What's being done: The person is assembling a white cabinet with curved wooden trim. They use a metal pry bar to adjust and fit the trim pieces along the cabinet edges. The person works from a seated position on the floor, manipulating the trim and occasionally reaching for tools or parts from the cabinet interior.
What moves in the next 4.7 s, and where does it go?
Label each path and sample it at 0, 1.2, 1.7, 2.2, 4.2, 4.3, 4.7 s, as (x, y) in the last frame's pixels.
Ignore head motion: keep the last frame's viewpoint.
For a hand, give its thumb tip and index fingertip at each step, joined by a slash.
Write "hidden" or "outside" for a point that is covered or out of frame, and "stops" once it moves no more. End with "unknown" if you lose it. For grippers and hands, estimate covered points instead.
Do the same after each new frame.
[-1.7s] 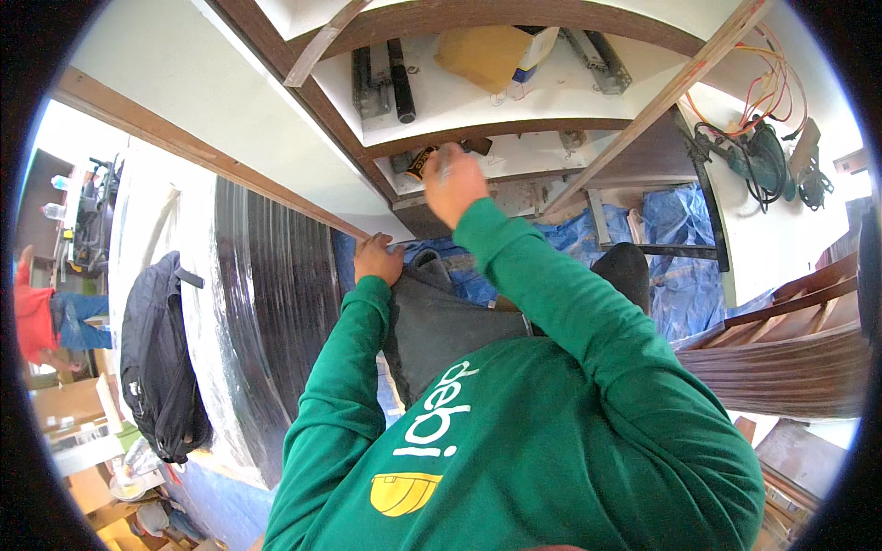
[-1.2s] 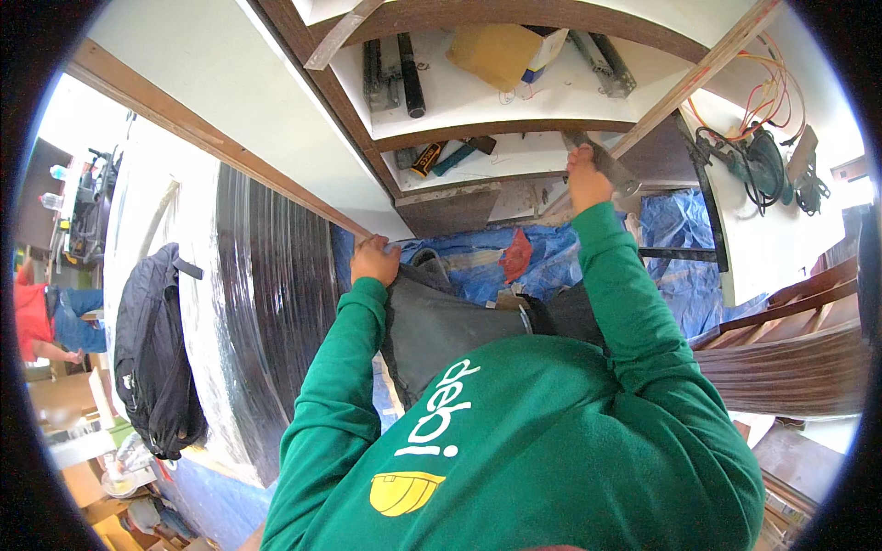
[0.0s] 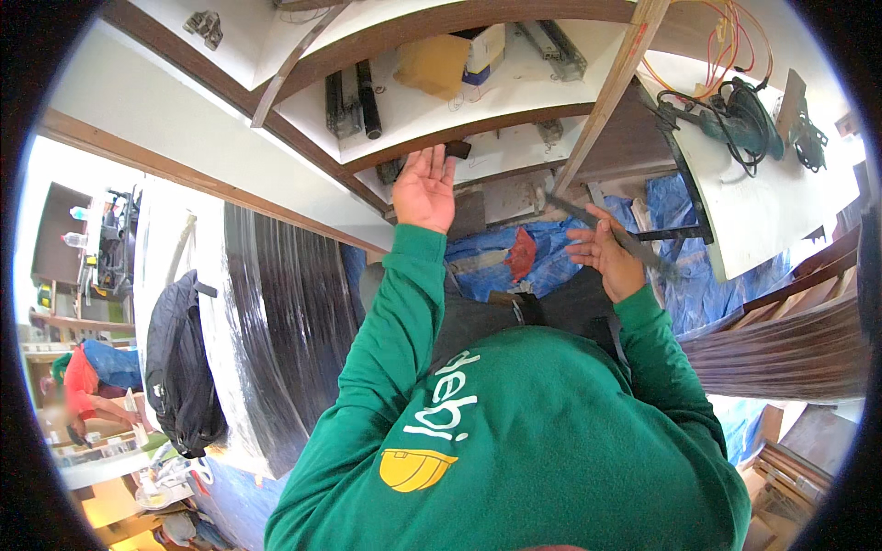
flat steel ruler: (611, 231) (615, 220) (563, 212) (558, 249) (606, 172) (605, 172) (575, 170)
left hand: (418, 156)/(418, 152) (541, 185)/(532, 178) (538, 203)/(519, 213) (528, 195)/(525, 189) (570, 128)/(584, 135) (568, 129)/(583, 137) (537, 130)/(549, 141)
right hand: (602, 222)/(588, 209) (624, 213)/(588, 201) (604, 233)/(600, 226) (564, 249)/(543, 240) (588, 128)/(584, 137) (584, 128)/(580, 139) (570, 135)/(549, 134)

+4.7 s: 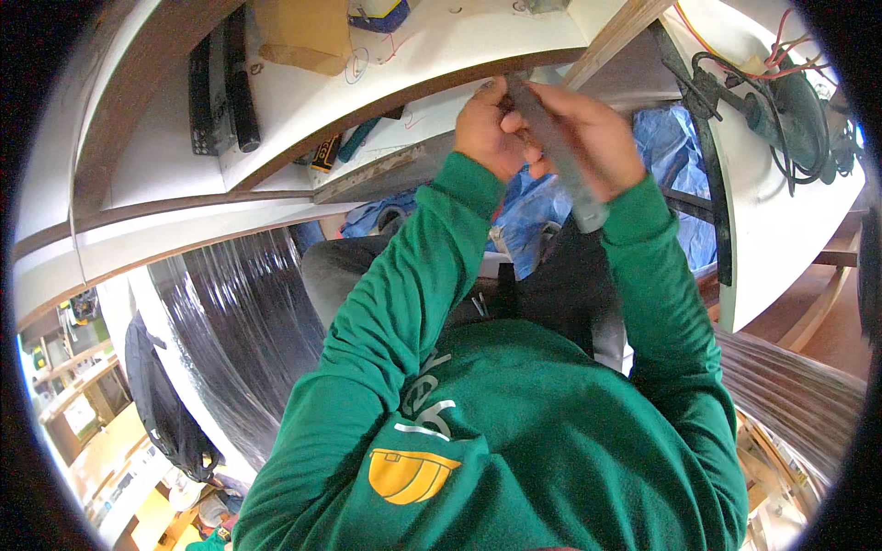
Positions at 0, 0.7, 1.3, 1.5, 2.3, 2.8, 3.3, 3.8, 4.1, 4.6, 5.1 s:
flat steel ruler: (551, 143) (632, 118) (526, 124) (618, 110) (405, 159) (312, 224) (610, 230) (628, 226) (639, 220) (637, 218) (638, 225)
left hand: (496, 79)/(513, 95) (562, 68)/(576, 81) (494, 86)/(516, 86) (562, 76)/(584, 79) (401, 121)/(422, 120) (315, 184)/(336, 173) (350, 116)/(348, 113) (484, 86)/(479, 77) (512, 81)/(509, 70) (503, 78)/(512, 69) (483, 84)/(493, 74)
right hand: (546, 102)/(512, 96) (586, 82)/(583, 89) (506, 101)/(512, 92) (565, 88)/(570, 89) (379, 142)/(397, 137) (293, 217)/(303, 193) (589, 223)/(584, 215) (620, 216)/(619, 186) (629, 208)/(628, 179) (628, 204)/(625, 178) (633, 215)/(628, 188)

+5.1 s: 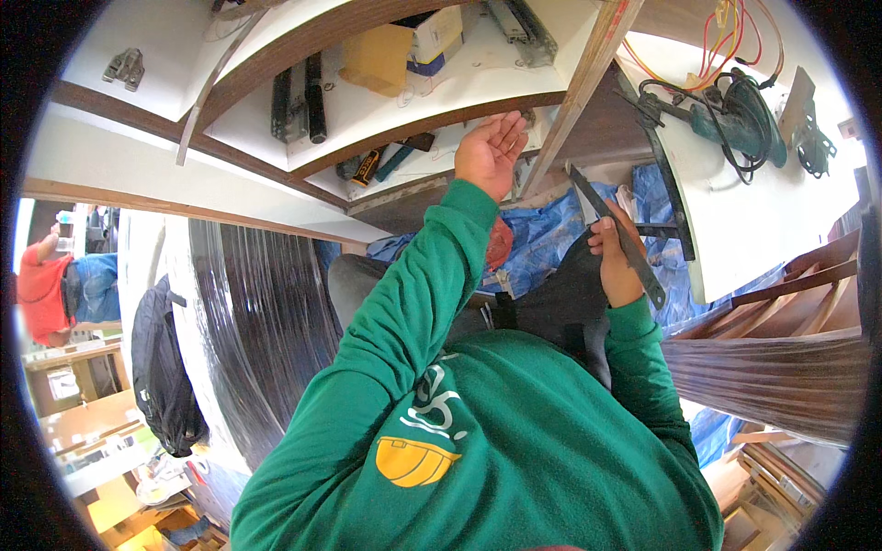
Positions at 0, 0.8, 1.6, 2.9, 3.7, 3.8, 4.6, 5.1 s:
flat steel ruler: (616, 231) (614, 205) (592, 175) (521, 192) (517, 224) (465, 223) (448, 141) (401, 131)
left hand: (494, 122)/(502, 115) (521, 118)/(529, 110) (530, 131)/(538, 141) (462, 206)/(458, 201) (464, 271)/(457, 247) (436, 268)/(425, 251) (457, 169)/(452, 168) (383, 158)/(373, 137)
right hand: (610, 220)/(607, 203) (600, 191)/(597, 178) (577, 154)/(566, 146) (513, 185)/(498, 190) (539, 226)/(534, 242) (555, 243)/(566, 244) (567, 256)/(580, 236) (568, 256)/(580, 238)

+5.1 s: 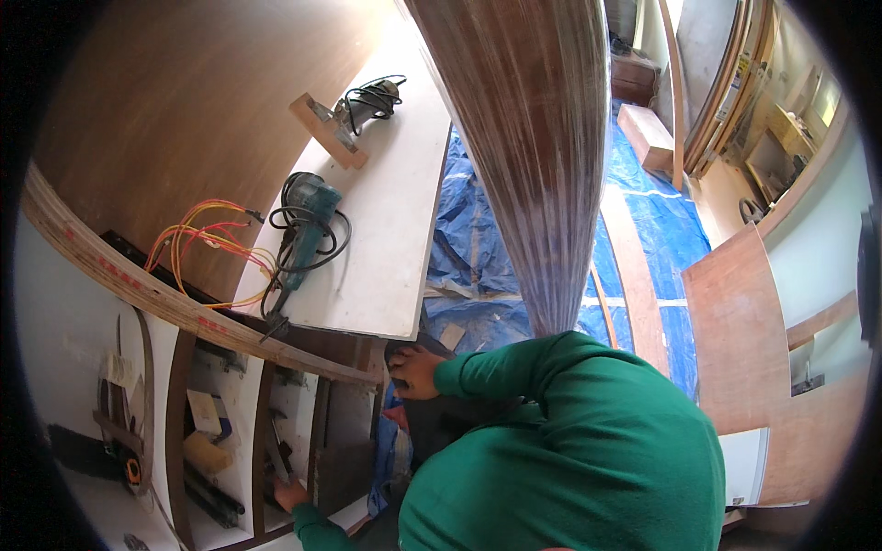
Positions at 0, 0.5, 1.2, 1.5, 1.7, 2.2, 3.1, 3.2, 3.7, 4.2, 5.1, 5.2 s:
left hand: (290, 476)/(273, 472) (288, 479)/(281, 464) (334, 516)/(314, 517) (344, 521)/(330, 523) (344, 521)/(331, 523) (344, 513)/(335, 517) stops
right hand: (400, 394)/(394, 376) (400, 395)/(394, 375) (280, 373)/(280, 373) (284, 362)/(282, 366) (285, 358)/(281, 363) (288, 337)/(280, 341) (290, 330)/(285, 331) (290, 326)/(286, 326) (287, 331)/(285, 331) (293, 332)/(291, 334) (284, 369)/(283, 371) (281, 371)/(281, 374)

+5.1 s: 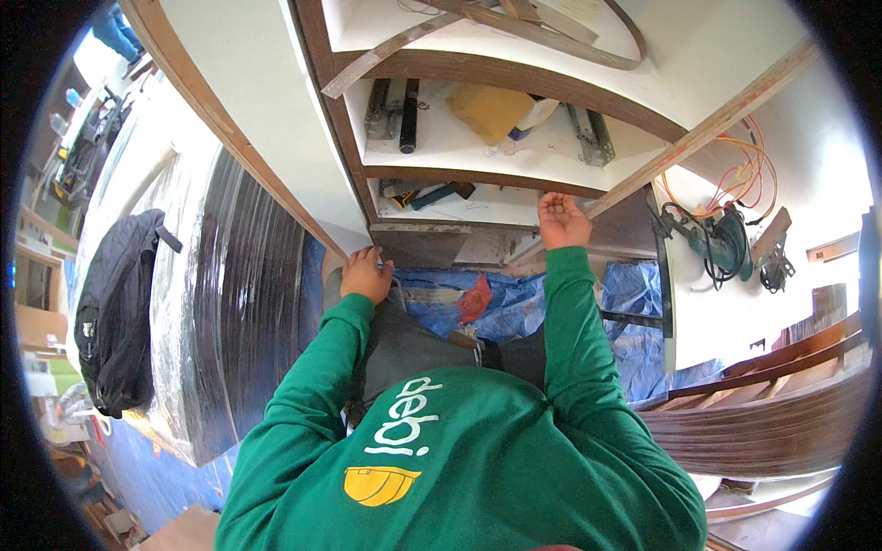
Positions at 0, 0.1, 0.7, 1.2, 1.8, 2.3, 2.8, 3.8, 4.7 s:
right hand: (569, 196)/(566, 195) (568, 193)/(564, 193) (566, 197)/(564, 198) (567, 198)/(563, 202) (564, 201)/(559, 204) (561, 198)/(563, 200) (562, 195)/(559, 206) (573, 211)/(570, 219) (572, 180)/(562, 174)

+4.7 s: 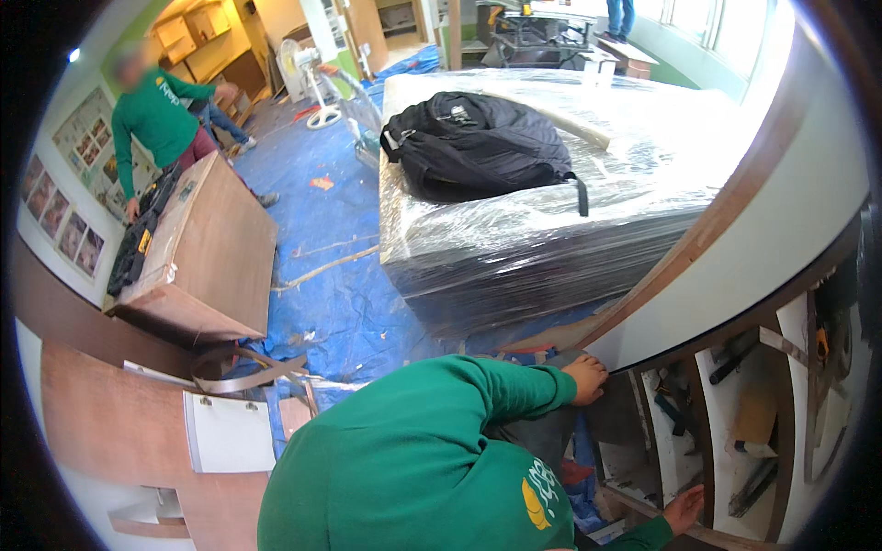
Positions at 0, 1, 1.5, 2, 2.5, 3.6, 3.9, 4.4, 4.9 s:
left hand: (598, 392)/(603, 375) (597, 389)/(601, 376) (598, 385)/(600, 372) (598, 385)/(599, 373) (598, 385)/(598, 374) (604, 387)/(605, 373) (605, 388)/(606, 373) (603, 386)/(603, 372) (587, 381)/(583, 364)
right hand: (702, 502)/(704, 492) (703, 504)/(701, 500) (703, 500)/(701, 497) (702, 501)/(700, 497) (705, 497)/(702, 496) (719, 477)/(715, 476) (720, 472)/(715, 473) (662, 473)/(660, 478) (611, 510)/(609, 515)

